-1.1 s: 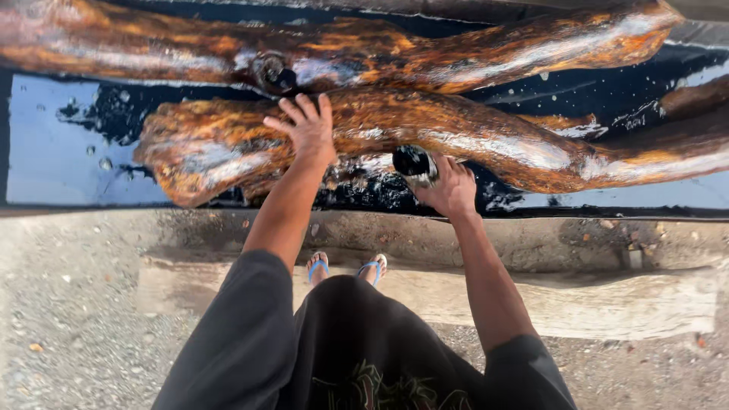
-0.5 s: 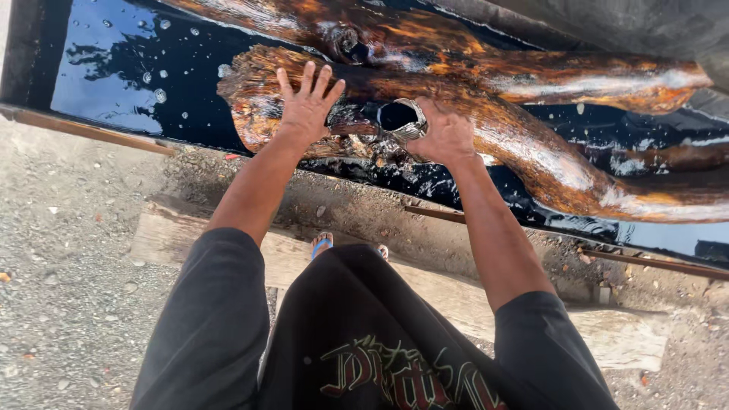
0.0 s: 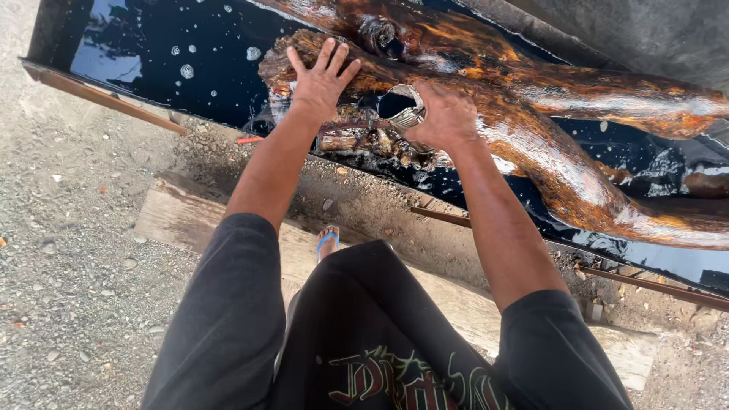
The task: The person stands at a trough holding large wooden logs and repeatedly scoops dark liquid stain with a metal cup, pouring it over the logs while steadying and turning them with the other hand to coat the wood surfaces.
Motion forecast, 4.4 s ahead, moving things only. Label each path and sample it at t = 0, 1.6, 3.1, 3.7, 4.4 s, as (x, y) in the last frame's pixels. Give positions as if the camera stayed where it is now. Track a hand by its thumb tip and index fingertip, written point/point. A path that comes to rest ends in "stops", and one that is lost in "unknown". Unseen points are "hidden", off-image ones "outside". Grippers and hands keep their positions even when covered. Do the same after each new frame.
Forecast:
metal cup: (400, 107) (432, 191) (514, 188) (533, 195) (543, 198)
left hand: (333, 114)/(359, 58) (316, 112)/(350, 62) (425, 147)/(436, 79) (417, 145)/(429, 76) (413, 143)/(424, 76)
right hand: (406, 140)/(419, 82) (427, 192)/(448, 167) (505, 211)/(534, 191) (548, 197)/(544, 200) (559, 208)/(552, 208)

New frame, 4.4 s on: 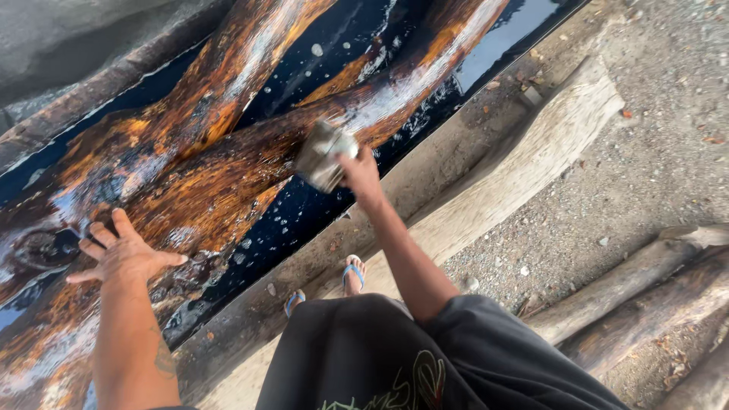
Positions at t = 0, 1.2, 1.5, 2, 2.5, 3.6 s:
metal cup: (323, 156) (316, 186) (293, 211) (268, 179) (262, 157) (223, 102)
left hand: (186, 259)/(116, 209) (198, 259)/(125, 210) (200, 257)/(129, 209) (201, 248)/(132, 199) (201, 248)/(134, 197) (176, 255)/(135, 198)
right hand: (338, 152)/(345, 147) (311, 198)/(293, 183) (315, 221)/(295, 188) (278, 194)/(281, 149) (255, 163)/(265, 126) (248, 120)/(216, 76)

